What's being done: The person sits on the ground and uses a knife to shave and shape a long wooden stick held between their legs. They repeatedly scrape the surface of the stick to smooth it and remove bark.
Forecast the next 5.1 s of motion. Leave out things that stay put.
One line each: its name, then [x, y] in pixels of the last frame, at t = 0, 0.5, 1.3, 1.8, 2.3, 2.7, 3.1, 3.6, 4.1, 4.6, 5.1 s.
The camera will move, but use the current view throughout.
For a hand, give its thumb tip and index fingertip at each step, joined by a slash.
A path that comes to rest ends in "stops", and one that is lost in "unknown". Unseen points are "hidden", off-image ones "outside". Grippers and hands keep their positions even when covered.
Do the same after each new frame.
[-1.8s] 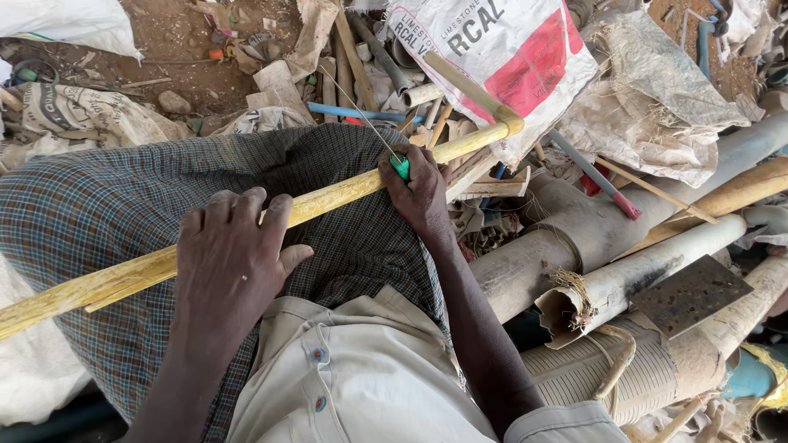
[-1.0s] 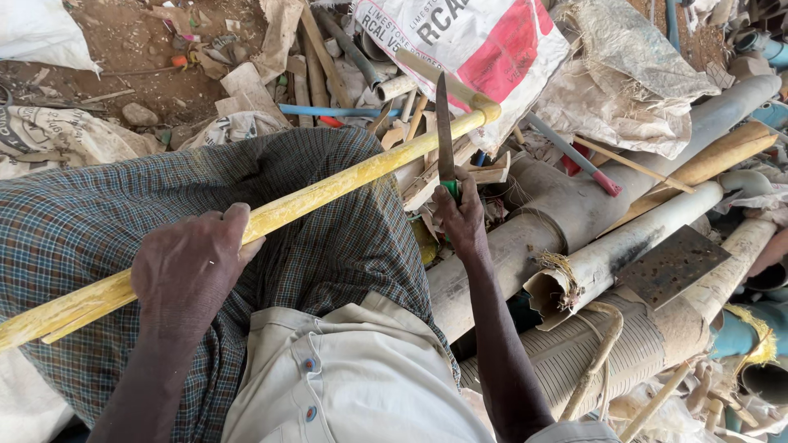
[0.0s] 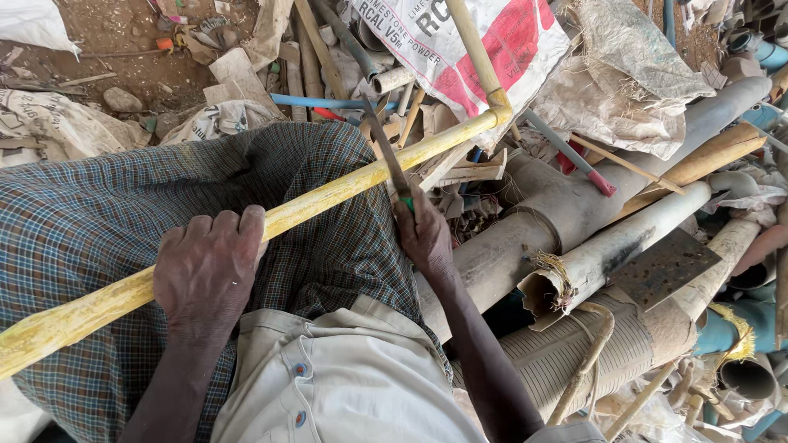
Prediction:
green-handled knife: [390, 160] [388, 155] [398, 153] [390, 158] [385, 150] [406, 144] [450, 121] [449, 117] [446, 125] [413, 137] [402, 144]
left hand: [258, 230]/[240, 219] [260, 234]/[242, 219] [261, 232]/[241, 226] [278, 239]/[248, 224] stops
right hand: [410, 197]/[409, 187] [413, 190]/[411, 189] [409, 194]/[414, 197] [406, 201]/[409, 201] [403, 196]/[408, 194] [415, 190]/[419, 193] [442, 156]/[444, 160] [436, 154]/[438, 158] [446, 166]/[445, 171] [426, 180]/[427, 177] [425, 185]/[426, 185]

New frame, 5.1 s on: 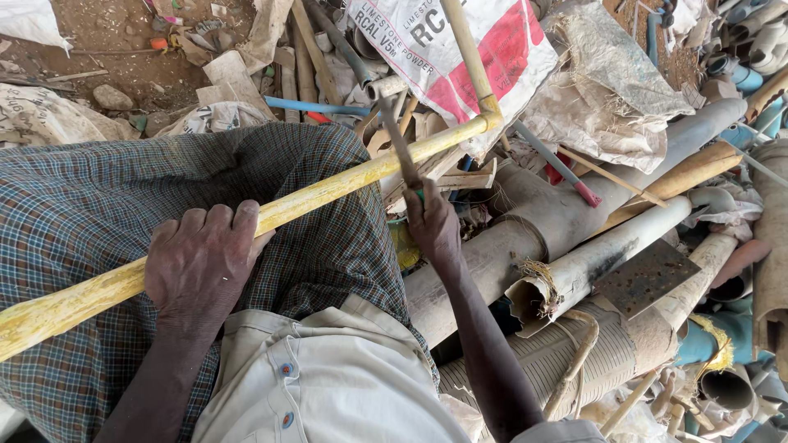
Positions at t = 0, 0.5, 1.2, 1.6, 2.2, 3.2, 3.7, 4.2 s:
green-handled knife: [400, 148] [409, 144] [435, 123] [412, 130] [383, 153] [420, 133] [455, 128] [460, 120]
right hand: [421, 189]/[422, 189] [419, 185]/[421, 187] [435, 160]/[433, 164] [419, 168]/[422, 172] [407, 194]/[405, 195] [419, 178]/[419, 182] [445, 164]/[447, 171] [448, 156]/[449, 163]

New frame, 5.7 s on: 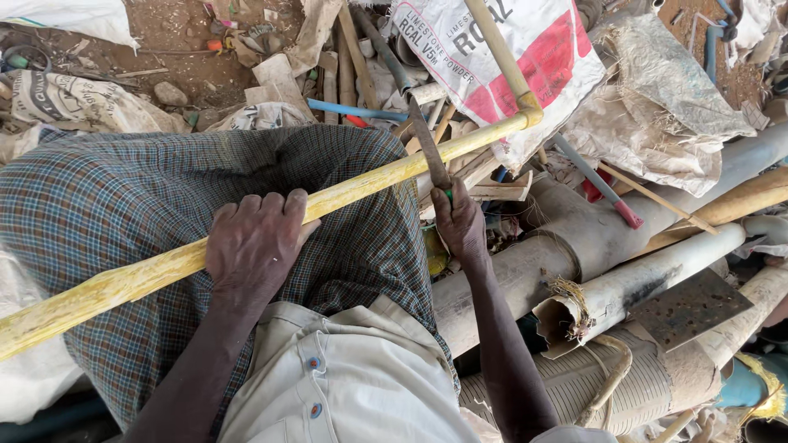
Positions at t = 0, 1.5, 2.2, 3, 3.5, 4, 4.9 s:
green-handled knife: [430, 149] [498, 144] [442, 160] [459, 143] [415, 169] [399, 180] [502, 141]
right hand: [433, 191]/[437, 192] [484, 178]/[481, 186] [445, 201]/[443, 207] [459, 186]/[459, 190] [433, 202]/[438, 204] [426, 213]/[432, 215] [490, 176]/[494, 184]

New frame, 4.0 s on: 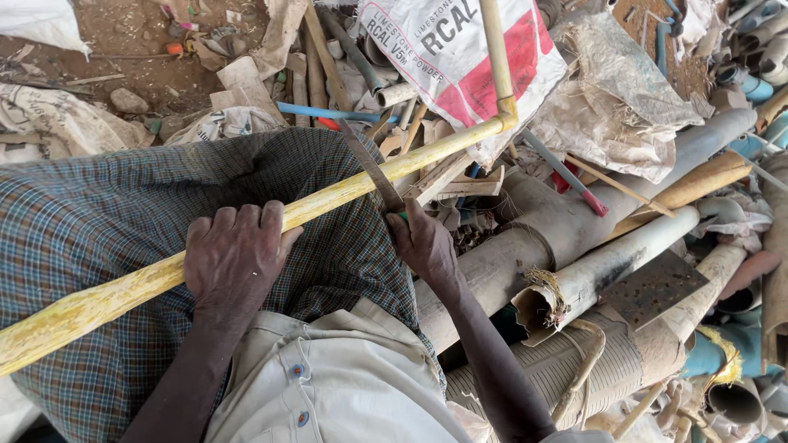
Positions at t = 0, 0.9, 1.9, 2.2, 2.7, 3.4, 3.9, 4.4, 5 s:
green-handled knife: [377, 176] [476, 130] [455, 132] [431, 147] [499, 128] [450, 139] [481, 142] [443, 138] [399, 155]
right hand: [406, 207]/[412, 209] [467, 165]/[471, 173] [455, 175]/[457, 178] [439, 188]/[439, 192] [491, 158]/[497, 163] [453, 188]/[456, 189] [468, 176]/[469, 184] [446, 183]/[446, 189] [409, 199]/[410, 200]

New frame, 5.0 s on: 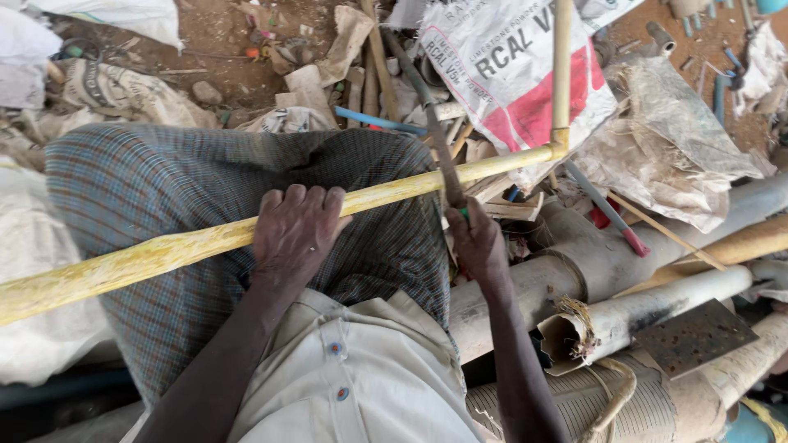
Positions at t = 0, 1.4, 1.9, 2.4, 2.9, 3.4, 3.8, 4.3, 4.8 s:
green-handled knife: [446, 164] [411, 145] [518, 174] [448, 167] [459, 161] [460, 162] [503, 153] [500, 160] [533, 160]
left hand: [348, 221]/[331, 198] [318, 233]/[305, 211] [320, 216]/[308, 202] [322, 210]/[309, 206] stops
right hand: [451, 205]/[451, 208] [415, 192]/[421, 190] [509, 204]/[500, 206] [463, 207]/[466, 193] [464, 202]/[470, 191] [469, 199]/[474, 185] [493, 187]/[499, 175] [493, 193]/[496, 181] [522, 182]/[527, 171]

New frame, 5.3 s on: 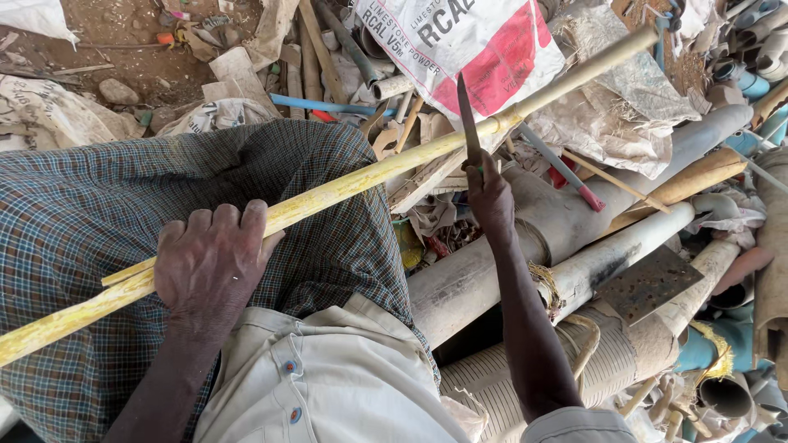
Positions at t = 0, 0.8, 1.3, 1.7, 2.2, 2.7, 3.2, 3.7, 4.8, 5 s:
green-handled knife: [472, 135] [404, 167] [437, 154] [474, 143] [473, 133] [474, 129] [491, 128] [463, 142] [493, 118] [488, 134]
right hand: [464, 164]/[470, 149] [420, 206]/[428, 182] [442, 188]/[448, 172] [465, 170]/[469, 166] [464, 158]/[469, 146] [464, 161]/[470, 150] [482, 158]/[484, 152] [465, 179]/[468, 169] [487, 150]/[492, 139] [485, 169]/[494, 154]

